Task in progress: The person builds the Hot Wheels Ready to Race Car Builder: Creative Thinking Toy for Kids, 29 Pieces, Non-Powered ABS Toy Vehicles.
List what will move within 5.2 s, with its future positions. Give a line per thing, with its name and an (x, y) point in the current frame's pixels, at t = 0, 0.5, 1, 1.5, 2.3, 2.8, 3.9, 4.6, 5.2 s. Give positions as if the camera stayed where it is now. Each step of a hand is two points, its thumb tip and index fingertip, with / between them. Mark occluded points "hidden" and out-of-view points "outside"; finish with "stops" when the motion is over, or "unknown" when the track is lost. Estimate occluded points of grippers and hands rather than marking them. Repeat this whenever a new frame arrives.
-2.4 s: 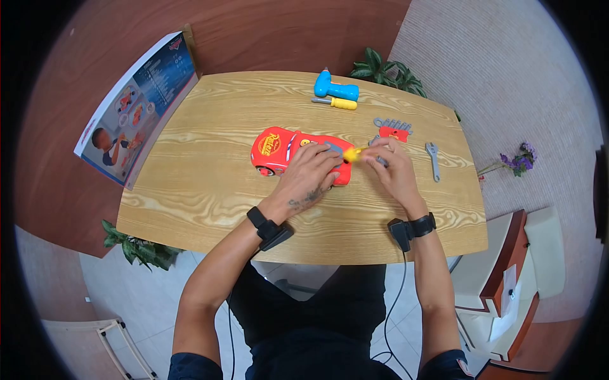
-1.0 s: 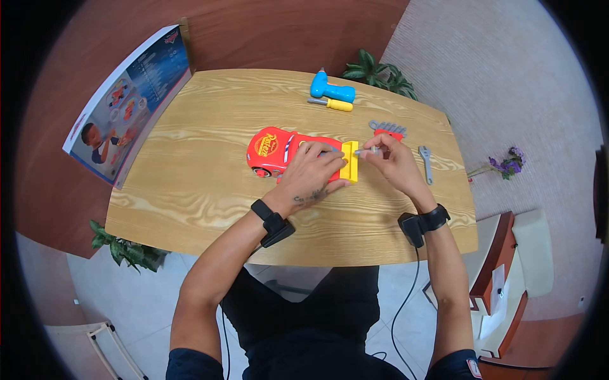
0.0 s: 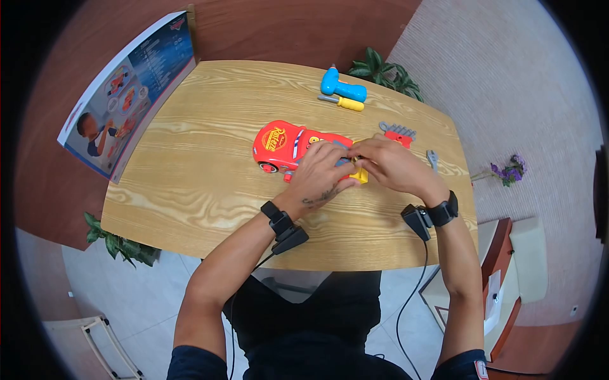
yellow-handled toy screwdriver: (343, 102) (343, 102) (343, 102) (343, 102) (343, 102) (343, 102) (361, 95) (371, 136) (369, 140)
right hand: (361, 162)/(356, 152) (363, 150)/(359, 146) (364, 158)/(358, 147) (358, 160)/(363, 149) (358, 154)/(358, 141) (357, 148)/(356, 133) (368, 98)/(369, 88) (374, 133)/(372, 121) (369, 123)/(364, 111)

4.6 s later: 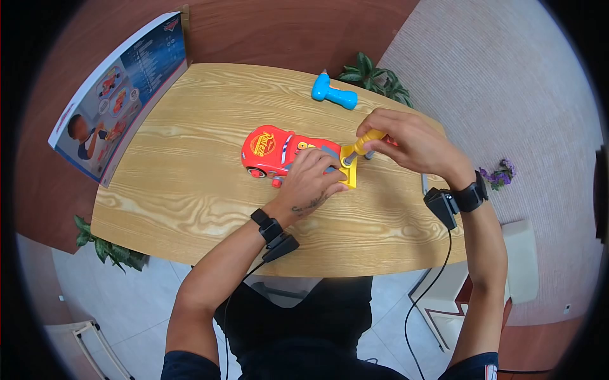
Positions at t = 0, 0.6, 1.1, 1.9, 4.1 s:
right hand: (365, 142)/(364, 130) (360, 132)/(355, 119) stops

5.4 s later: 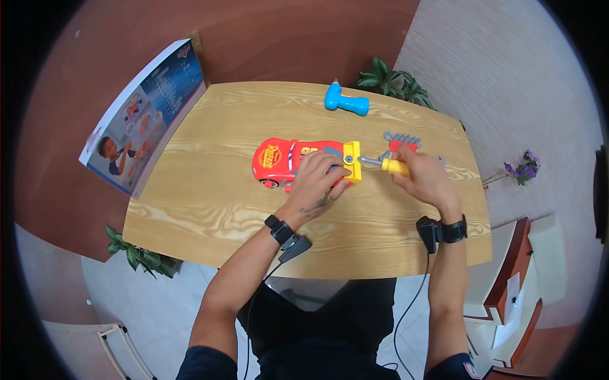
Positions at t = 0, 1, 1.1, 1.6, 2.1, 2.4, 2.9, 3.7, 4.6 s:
red toy race car: (302, 163) (318, 147) (315, 149) (315, 150) (320, 150) (321, 149) (326, 148) (324, 147) (311, 149)
yellow toy spoiler: (352, 161) (286, 113) stops
yellow-handled toy screwdriver: (386, 164) (389, 156) (388, 157) (389, 155) (389, 157) (388, 158) (389, 161) (385, 161) (355, 164)
gray toy screw with black rim: (385, 155) hidden hidden (381, 155) (378, 156) (377, 159) (375, 161) (368, 161) (341, 155)
left hand: (347, 180)/(344, 172) (317, 153)/(325, 143) (316, 155)/(325, 137) (328, 144)/(316, 120) (342, 169)/(338, 136) (337, 175)/(338, 143) (342, 166)/(349, 143) (331, 152)/(331, 134) (324, 153)/(328, 139)
right hand: (393, 170)/(395, 153) (382, 157)/(387, 155) (381, 157)/(386, 154) (380, 158)/(387, 154) (378, 160)/(386, 157) (380, 162)/(387, 155) (379, 163)/(386, 161) (369, 160)/(375, 154) (342, 161)/(345, 151)

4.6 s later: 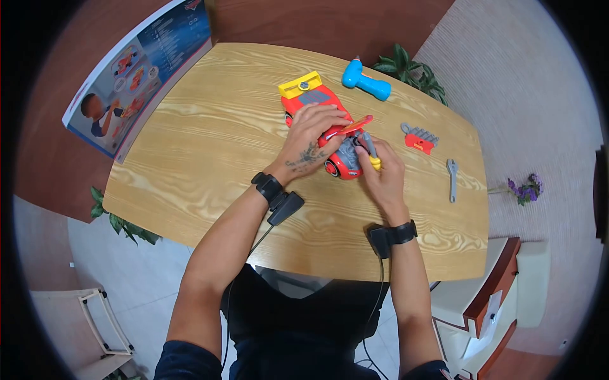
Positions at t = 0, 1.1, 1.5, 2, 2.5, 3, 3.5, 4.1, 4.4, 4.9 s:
left hand: (339, 135)/(347, 120) (346, 142)/(349, 119) (351, 148)/(351, 116) (348, 144)/(351, 116) stops

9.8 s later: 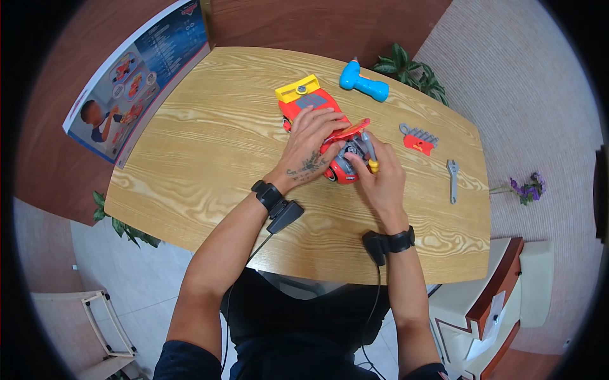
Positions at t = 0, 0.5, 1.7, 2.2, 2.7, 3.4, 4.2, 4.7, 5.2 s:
yellow-handled toy screwdriver: (371, 156) (393, 152) (387, 162) (398, 150) (391, 142) (357, 137) (358, 137) (359, 135) (387, 169)
right hand: (355, 154)/(364, 129) (379, 144)/(385, 127) (370, 151)/(372, 140) (388, 152)/(397, 135) (394, 149)/(393, 131) (369, 139)/(356, 123) (359, 134)/(363, 122) (358, 133)/(366, 124) (399, 178)/(404, 159)

